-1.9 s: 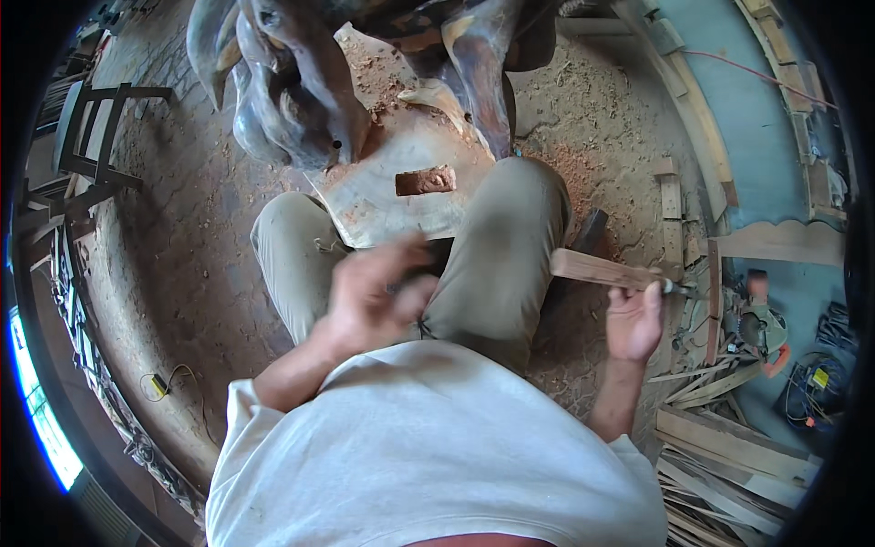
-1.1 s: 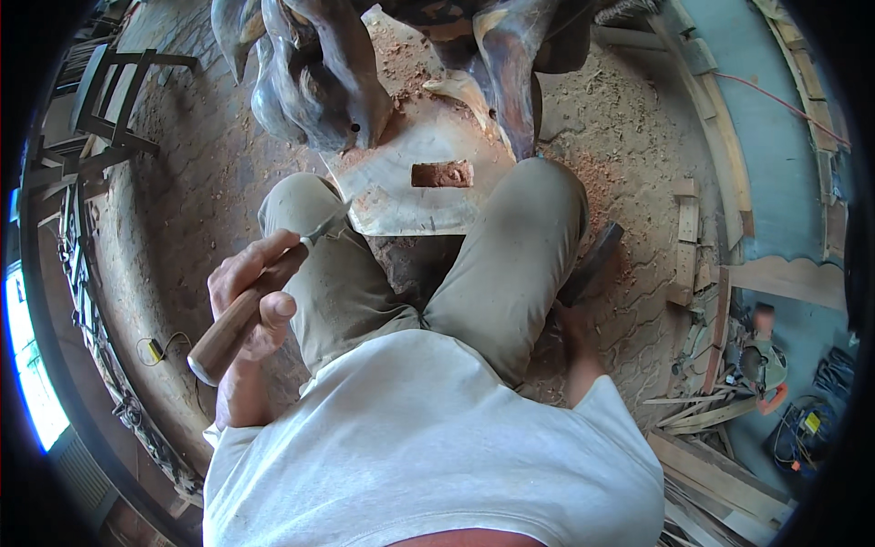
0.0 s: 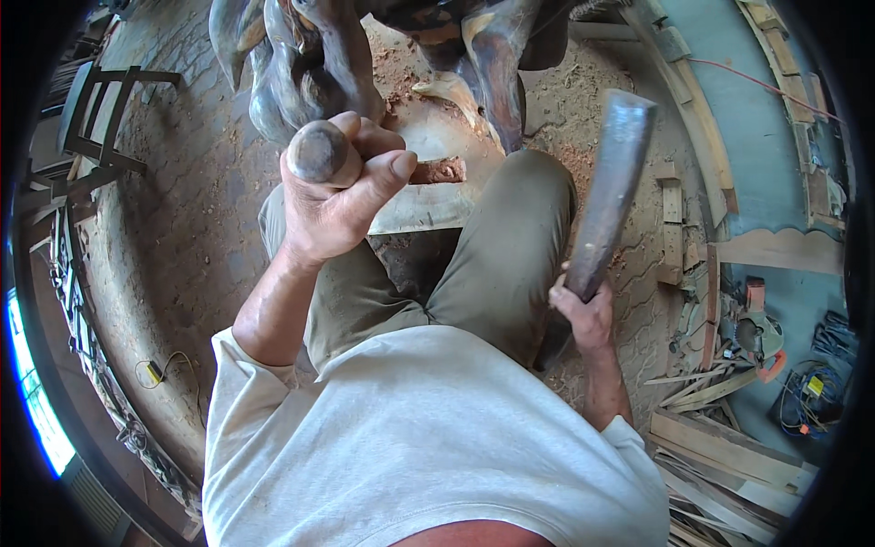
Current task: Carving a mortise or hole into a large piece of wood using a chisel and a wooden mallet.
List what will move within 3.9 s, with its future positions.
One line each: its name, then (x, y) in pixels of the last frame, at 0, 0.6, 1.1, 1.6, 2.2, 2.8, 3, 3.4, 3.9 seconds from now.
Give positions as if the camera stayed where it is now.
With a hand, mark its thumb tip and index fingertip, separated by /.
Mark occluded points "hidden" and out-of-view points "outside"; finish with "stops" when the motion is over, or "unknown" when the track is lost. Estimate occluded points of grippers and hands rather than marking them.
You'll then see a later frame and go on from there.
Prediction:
chisel with light brown wooden handle: (335, 157) (304, 205) (347, 160) (498, 115) (506, 131) (349, 132) (373, 130) (532, 145) (457, 95)
dark club-shaped wooden mallet: (602, 219) (573, 225) (584, 222) (656, 196) (755, 264) (616, 189) (641, 195) (741, 256) (747, 263)
left hand: (407, 160)/(385, 164) (336, 227)/(302, 143) (404, 175)/(380, 172) (552, 146)/(533, 142) (540, 171)/(534, 162) (393, 133)/(395, 136) (455, 141)/(440, 136) (555, 185)/(563, 169) (488, 128)/(499, 87)
right hand: (557, 292)/(562, 274) (533, 296)/(550, 279) (536, 309)/(555, 285) (589, 280)/(604, 254) (752, 267)/(763, 203) (592, 294)/(605, 273) (593, 285)/(603, 254) (701, 269)/(719, 218) (716, 273)/(739, 212)

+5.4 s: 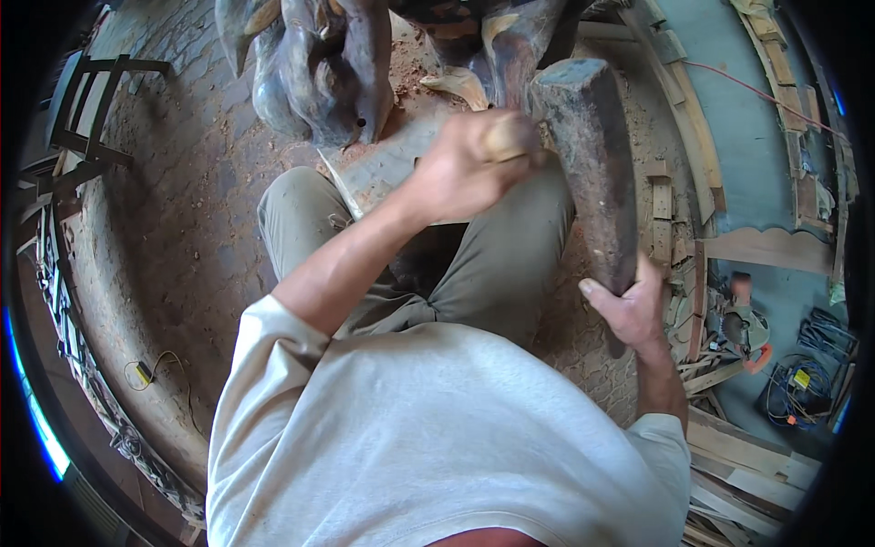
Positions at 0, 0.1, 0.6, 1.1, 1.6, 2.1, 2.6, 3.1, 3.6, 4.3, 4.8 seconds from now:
chisel with light brown wooden handle: (503, 141) (520, 116) (300, 161) (346, 161) (322, 167) (329, 164) (308, 171) (329, 153) (330, 161) (349, 156) (354, 166)
dark club-shaped wooden mallet: (602, 191) (596, 205) (557, 229) (548, 225) (547, 194) (289, 83) (249, 103) outside (257, 73) (227, 116) (224, 124)
left hand: (534, 166)/(522, 162) (540, 149)/(532, 146) (333, 133)/(343, 131) (404, 155)/(401, 158) (277, 146)/(291, 147) (323, 142)/(324, 143) (318, 136)/(326, 139) (327, 131)/(330, 139) (330, 136)/(334, 140) (349, 138)/(352, 137) (364, 144)/(366, 142)
right hand: (590, 281)/(605, 259) (568, 285)/(578, 266) (535, 287)/(546, 275) (526, 284)/(545, 268) (557, 280)/(575, 235) (466, 126)/(406, 36) (454, 69)/(458, 48) outside unknown

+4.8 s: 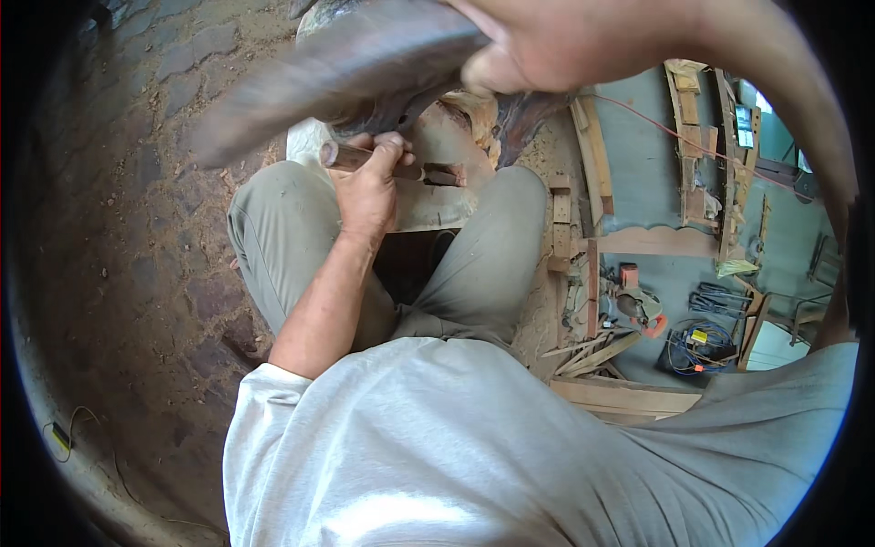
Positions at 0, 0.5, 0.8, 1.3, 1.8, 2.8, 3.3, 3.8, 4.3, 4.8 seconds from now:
chisel with light brown wooden handle: (380, 164) (443, 164) (495, 167) (669, 198) (611, 152) (703, 216) (635, 201) (214, 308) (266, 349) (266, 349)
wide chisel with dark handle: (241, 353) (241, 353) (241, 353) (241, 353) (241, 353) (241, 353) (241, 353) (241, 353) (269, 385) (255, 384)
dark club-shaped wooden mallet: (355, 66) (456, 153) (544, 207) (527, 234) (523, 233) (530, 238) (527, 237) (538, 226) (543, 239) (537, 231)
left hand: (398, 143)/(398, 141) (399, 151)/(387, 133) (447, 128)/(442, 129) (517, 138)/(530, 119) (566, 133)/(557, 134) (511, 137)/(498, 102) (537, 187)/(536, 176) (216, 240)/(207, 250) (242, 312)/(230, 322) (243, 363)/(224, 363)
right hand: (506, 81)/(483, 32) (574, 209)/(567, 157) (553, 276)/(557, 243) (518, 283)/(519, 273) (518, 282)/(511, 269) (522, 277)/(517, 274) (516, 280)/(514, 275) (521, 270)/(517, 272) (531, 267)/(526, 277) (522, 274)/(519, 274)

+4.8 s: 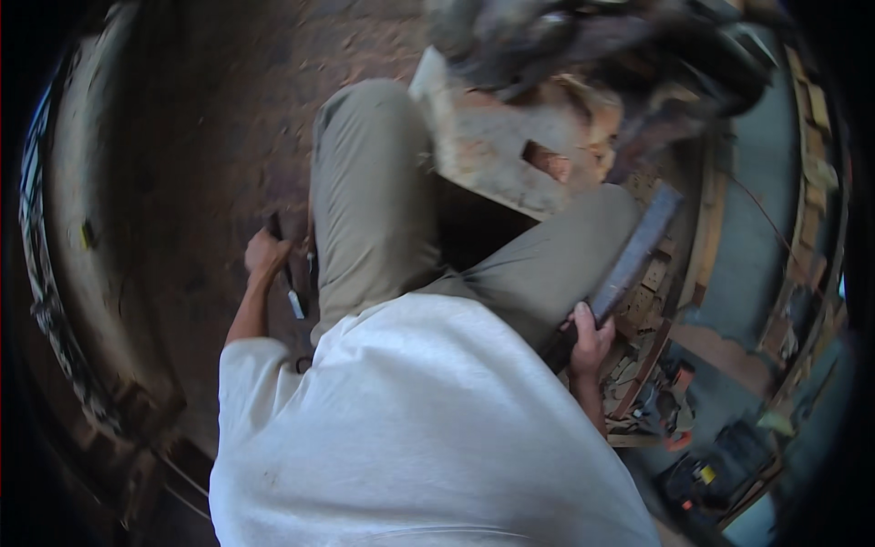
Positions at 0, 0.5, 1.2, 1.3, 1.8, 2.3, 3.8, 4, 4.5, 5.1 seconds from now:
wide chisel with dark handle: (284, 267) (128, 242) (741, 196) (741, 210) (741, 237) (758, 207) (684, 236) (730, 222) (747, 203) (750, 198)
dark club-shaped wooden mallet: (622, 271) (612, 275) (604, 265) (604, 267) (607, 267) (609, 269) (714, 252) (770, 313) (762, 442) (766, 421)
left hand: (285, 243)/(269, 234) (74, 325)/(46, 169) (707, 168)/(696, 156) (696, 168)/(684, 153) (677, 206)/(677, 187) (712, 176)/(696, 158) (687, 187)/(689, 185) (657, 184)/(658, 178) (704, 185)/(701, 180) (696, 166)/(687, 162)
right hand: (585, 304)/(583, 305) (582, 303)/(580, 304) (567, 312)/(585, 293) (570, 311)/(586, 292) (573, 311)/(584, 292) (576, 312)/(589, 289) (723, 351)/(744, 322) (742, 355)/(775, 326) (763, 432)/(795, 398) (751, 411)/(784, 381)

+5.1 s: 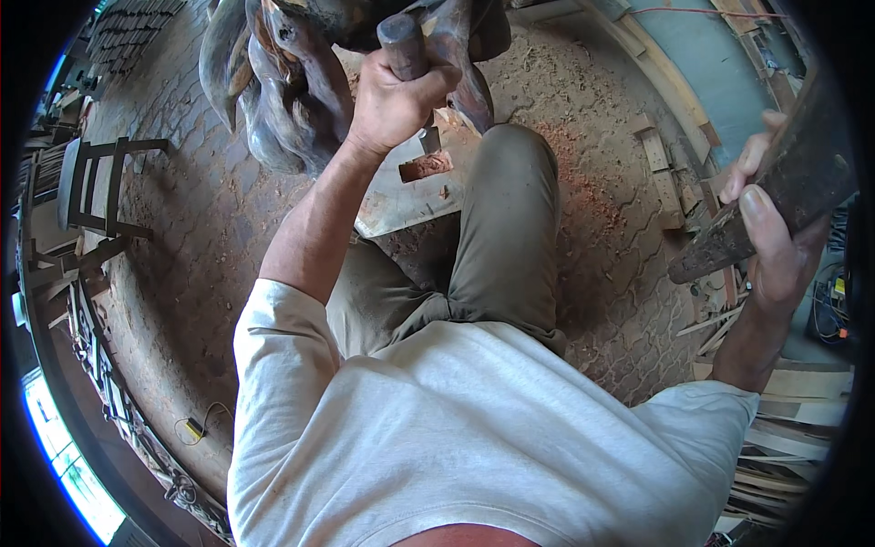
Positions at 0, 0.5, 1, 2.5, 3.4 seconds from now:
wide chisel with dark handle: (410, 68) (461, 57) (454, 62) (408, 90) (465, 62)
dark club-shaped wooden mallet: (786, 185) (765, 214) (762, 142) (728, 125) (731, 125)
left hand: (454, 73)/(449, 79) (485, 75)/(481, 77) (480, 84)/(482, 82) (455, 98)/(452, 91) (502, 77)/(498, 76)
right hand: (750, 194)/(759, 117) (767, 162)/(750, 105) (718, 157)/(712, 83) (667, 211)/(671, 147) (678, 190)/(683, 127)

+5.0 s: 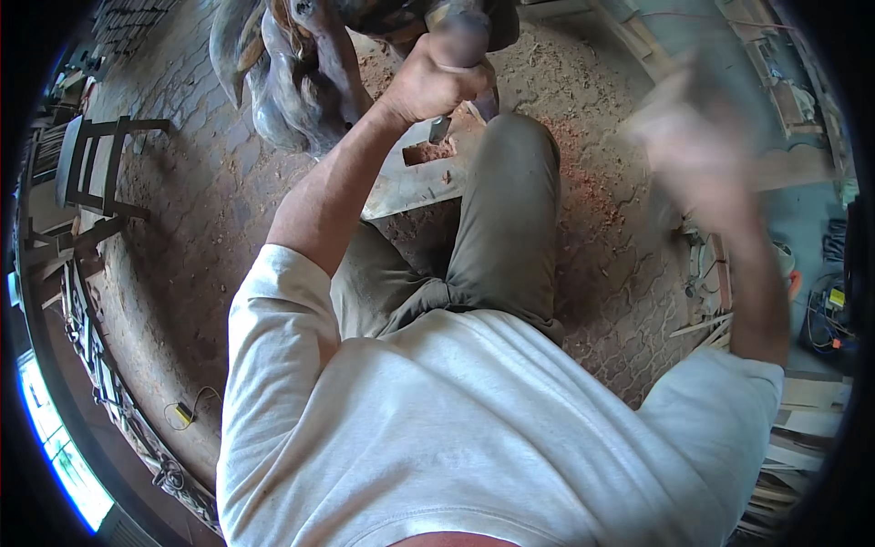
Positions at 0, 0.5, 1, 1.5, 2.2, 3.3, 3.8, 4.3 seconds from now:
wide chisel with dark handle: (457, 60) (508, 204) (491, 164) (403, 105) (404, 62) (442, 58) (449, 52) (444, 64)
dark club-shaped wooden mallet: (711, 103) (561, 205) (564, 209) (556, 205) (556, 204) (711, 101) hidden hidden
left hand: (489, 83)/(491, 82) (512, 208)/(517, 189) (509, 173)/(510, 155) (432, 125)/(439, 110) (452, 67)/(446, 62) (481, 75)/(484, 73) (479, 75)/(477, 71) (469, 84)/(469, 82)
right hand: (656, 145)/(664, 107) (547, 267)/(552, 247) (544, 254)/(550, 243) (542, 252)/(550, 243) (543, 251)/(550, 235) (650, 164)/(653, 130) unknown

